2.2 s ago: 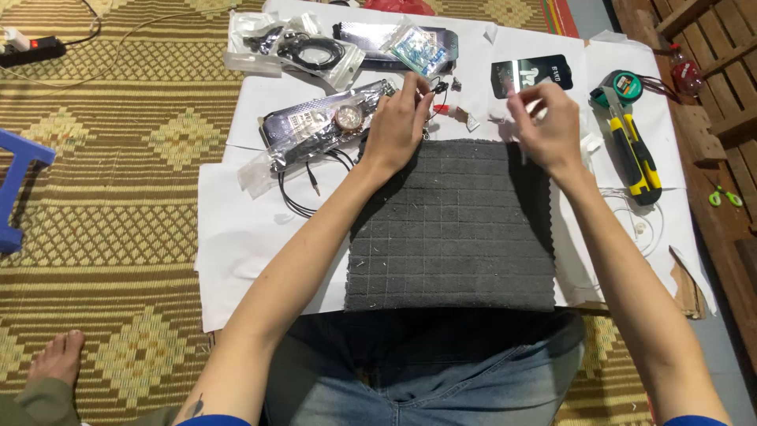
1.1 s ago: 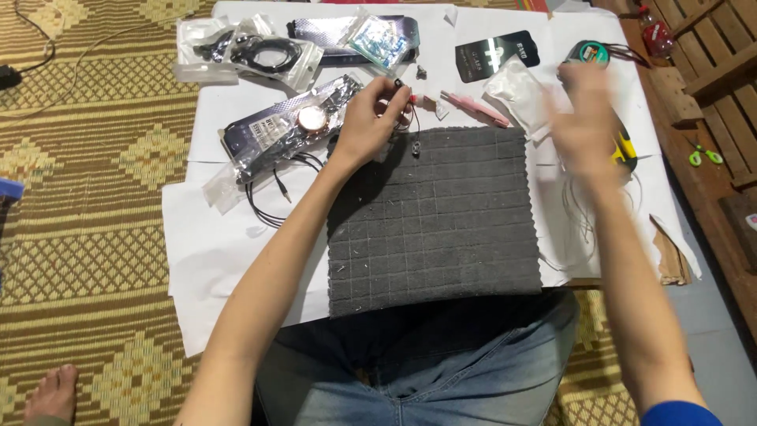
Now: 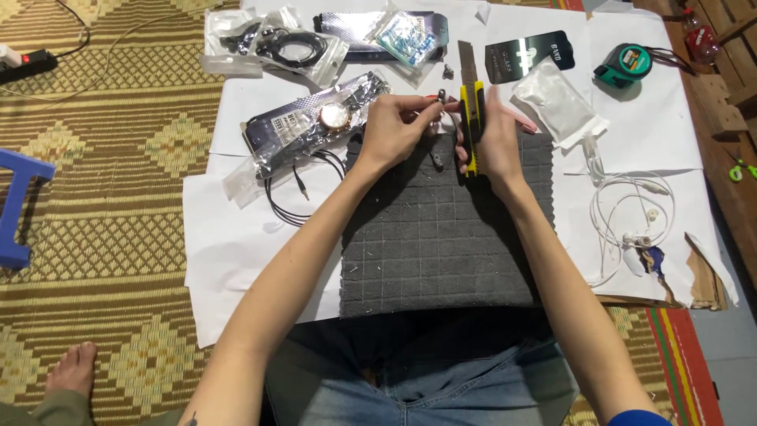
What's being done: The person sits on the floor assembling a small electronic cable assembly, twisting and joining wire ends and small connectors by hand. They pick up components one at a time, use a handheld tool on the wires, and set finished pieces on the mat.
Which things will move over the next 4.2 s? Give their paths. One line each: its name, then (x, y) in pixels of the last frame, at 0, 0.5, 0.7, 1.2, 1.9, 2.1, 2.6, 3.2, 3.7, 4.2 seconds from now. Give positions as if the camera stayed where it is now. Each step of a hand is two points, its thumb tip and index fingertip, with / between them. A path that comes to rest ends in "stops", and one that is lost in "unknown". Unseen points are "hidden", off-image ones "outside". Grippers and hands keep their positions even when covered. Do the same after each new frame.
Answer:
black wired earphones: (439, 124) (427, 122) (428, 124) (423, 123) (422, 126) (421, 123) (420, 113) (426, 111) (429, 113) (432, 113)
yellow and black utility knife: (471, 118) (452, 126) (461, 123) (455, 117) (457, 120) (458, 117) (552, 94) (634, 143) stops
pink pen-shaped tool: (518, 118) (518, 118) (518, 118) (518, 118) (518, 118) (518, 118) (518, 118) (518, 118) (452, 93) (451, 99)
left hand: (443, 105)/(447, 98) (431, 96)/(439, 97) (431, 93)/(438, 102) (423, 89)/(434, 102) (423, 89)/(435, 95) (419, 90)/(428, 100) (416, 85)/(426, 100) (416, 78)/(436, 87) (424, 79)/(428, 102) (426, 83)/(424, 106)
right hand: (498, 90)/(451, 112) (436, 127)/(453, 104) (446, 118)/(462, 99) (440, 115)/(453, 94) (446, 120)/(450, 101) (446, 119)/(447, 104) (542, 87)/(542, 77) (511, 104)/(521, 101) (453, 95)/(446, 98) (442, 98)/(442, 102)

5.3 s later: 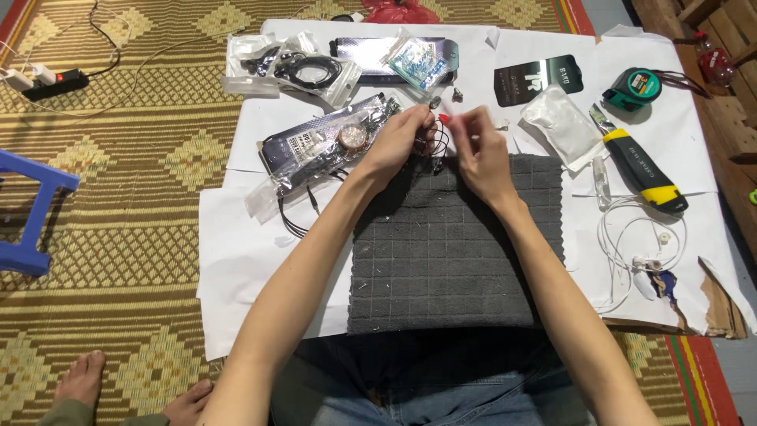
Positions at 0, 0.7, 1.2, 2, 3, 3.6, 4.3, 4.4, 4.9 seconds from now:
black wired earphones: (436, 137) (437, 137) (435, 137) (437, 138) (455, 128) (541, 112) (559, 155) (559, 155) (502, 159)
pink pen-shaped tool: (459, 130) (460, 128) (463, 130) (469, 131) (516, 180) stops
left hand: (425, 109)/(424, 129) (426, 109)/(428, 131) (435, 110)/(435, 126) (438, 110)/(438, 123) (458, 125)/(446, 137) (375, 82)/(392, 103) (497, 152)/(513, 171) (494, 181)/(503, 183) (495, 141)/(473, 80)
right hand: (448, 120)/(452, 124) (451, 117)/(453, 122) (453, 118)/(457, 121) (455, 115)/(460, 117) (438, 161)/(456, 128) (591, 83)/(573, 91) (528, 27)/(507, 69) (527, 30)/(499, 65) (488, 99)/(468, 119)

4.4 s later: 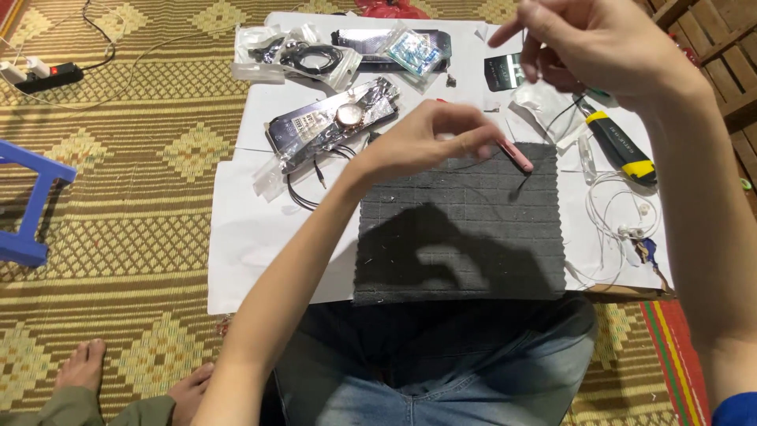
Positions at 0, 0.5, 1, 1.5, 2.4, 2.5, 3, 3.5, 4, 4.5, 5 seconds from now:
black wired earphones: (550, 122) (499, 129) (447, 120) (390, 131) (445, 141) (444, 142) (439, 139) (449, 129) (440, 127) (438, 122) (433, 120)
left hand: (493, 144)/(500, 149) (493, 110)/(472, 60) (423, 88)/(444, 103) (369, 62)/(376, 75) (428, 113)/(429, 120) (430, 116)/(430, 121) (433, 129)/(433, 130) (445, 132)/(448, 131) (439, 123)/(444, 123) (421, 112)/(428, 117) (420, 109)/(428, 111)
right hand: (522, 6)/(496, 41) (487, 72)/(468, 93) (458, 116)/(468, 111) (566, 42)/(564, 69) (603, 129)/(621, 121) (593, 150)/(619, 127) (592, 159)/(607, 162) (475, 125)/(462, 112) (457, 128)/(448, 117) (455, 119)/(452, 108) (451, 125)/(448, 108)

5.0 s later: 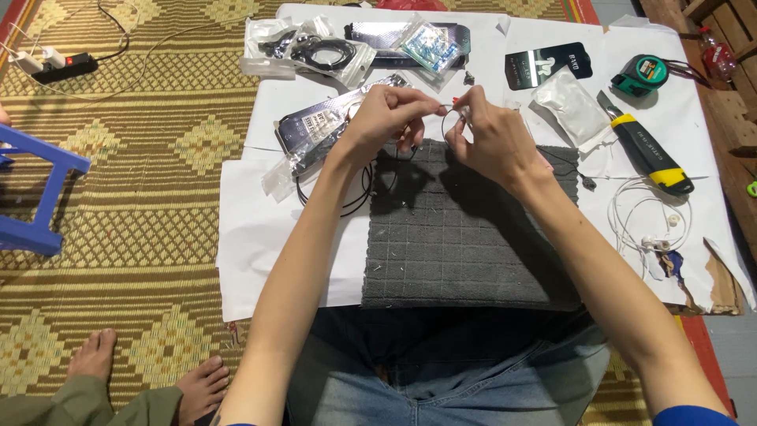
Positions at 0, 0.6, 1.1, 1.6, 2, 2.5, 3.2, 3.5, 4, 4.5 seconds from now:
black wired earphones: (447, 118) (459, 106) (485, 94) (443, 123) (497, 127) (494, 111) (470, 128) (464, 124) (463, 129) (461, 114)
pink pen-shaped tool: (543, 161) (543, 161) (543, 161) (543, 161) (543, 161) (543, 161) (492, 132) (488, 125) (484, 128) (492, 124)
left hand: (434, 107)/(443, 109) (451, 81)/(454, 72) (464, 40)/(460, 37) (408, 59)/(414, 58) (487, 124)/(484, 131) (475, 109)/(507, 98) (459, 108)/(464, 107) (458, 110)/(463, 102) (447, 112)/(467, 102) (444, 111)/(457, 100)
right hand: (466, 123)/(463, 105) (493, 144)/(494, 127) (455, 156)/(462, 157) (605, 137)/(608, 95) (507, 147)/(514, 112) (534, 102)/(544, 98) (475, 124)/(495, 119) (470, 118)/(489, 119) (466, 125)/(482, 127) (478, 118)/(488, 125)

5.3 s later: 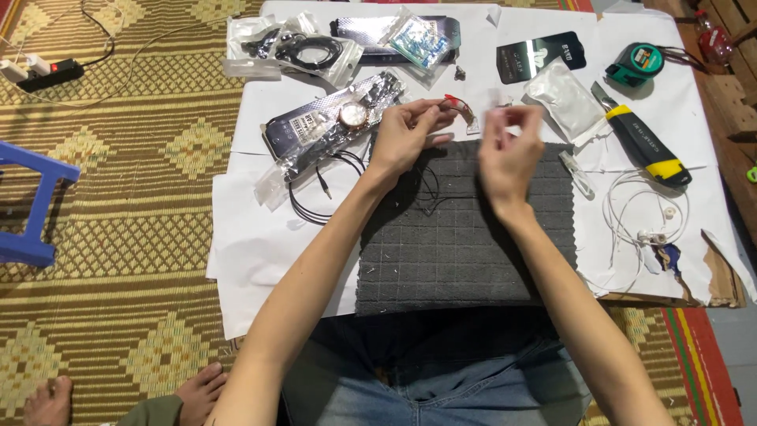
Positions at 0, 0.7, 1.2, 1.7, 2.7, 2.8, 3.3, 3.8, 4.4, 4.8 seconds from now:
black wired earphones: (447, 124) (455, 130) (454, 113) (459, 99) (450, 133) (454, 123) (452, 119) (443, 116) stops
pink pen-shaped tool: (497, 124) (520, 116) (474, 118) (491, 119) (467, 137) (475, 130) (475, 131) (464, 127) (464, 129) (470, 122)
left hand: (436, 106)/(448, 97) (446, 119)/(447, 119) (440, 104)/(445, 102) (435, 96)/(441, 92) (443, 112)/(451, 111) (442, 112)/(450, 110) (436, 110)/(448, 105) (432, 105)/(433, 104) (443, 111)/(440, 108) (441, 111)/(441, 108)
right hand: (487, 112)/(496, 111) (475, 133)/(504, 104) (465, 123)/(469, 94) (483, 119)/(483, 98) (451, 133)/(454, 113) (463, 130)/(463, 126) (465, 122)/(461, 112) (451, 129)/(454, 119) (451, 129)/(452, 116) (459, 123)/(458, 114)

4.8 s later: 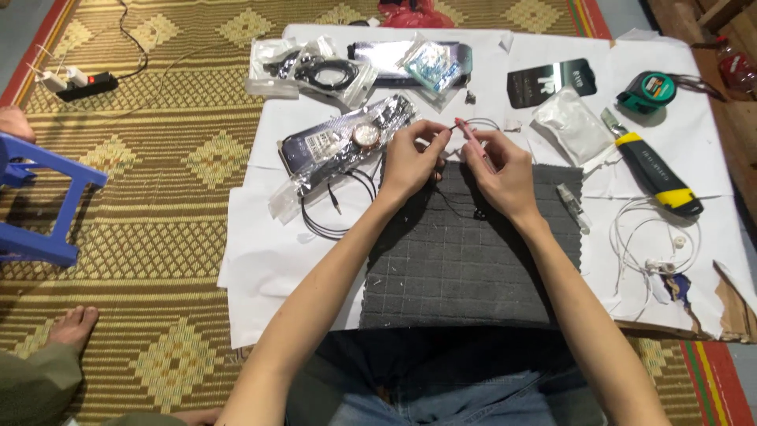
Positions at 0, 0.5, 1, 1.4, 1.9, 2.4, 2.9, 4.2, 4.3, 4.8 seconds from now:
black wired earphones: (455, 136) (458, 136) (457, 139) (460, 137) (470, 147) (475, 146) (455, 93) (453, 133) (456, 139) (432, 146)
pink pen-shaped tool: (477, 146) (478, 145) (473, 149) (498, 136) (491, 142) (513, 133) (628, 89) (497, 137) (490, 140) (485, 136)
left hand: (448, 134)/(448, 131) (449, 133)/(451, 131) (450, 132)/(449, 132) (451, 131)/(449, 131) (466, 152)/(464, 142) (460, 133)/(458, 127) (404, 90)/(408, 90) (428, 103)/(412, 79) (467, 135)/(460, 110) (476, 140)/(468, 134)
right hand: (465, 147)/(464, 138) (465, 144)/(468, 134) (457, 151)/(460, 139) (484, 132)/(482, 126) (475, 137)/(479, 141) (501, 131)/(501, 137) (612, 85)/(611, 98) (481, 147)/(481, 134) (472, 150)/(471, 136) (465, 137)/(466, 121)

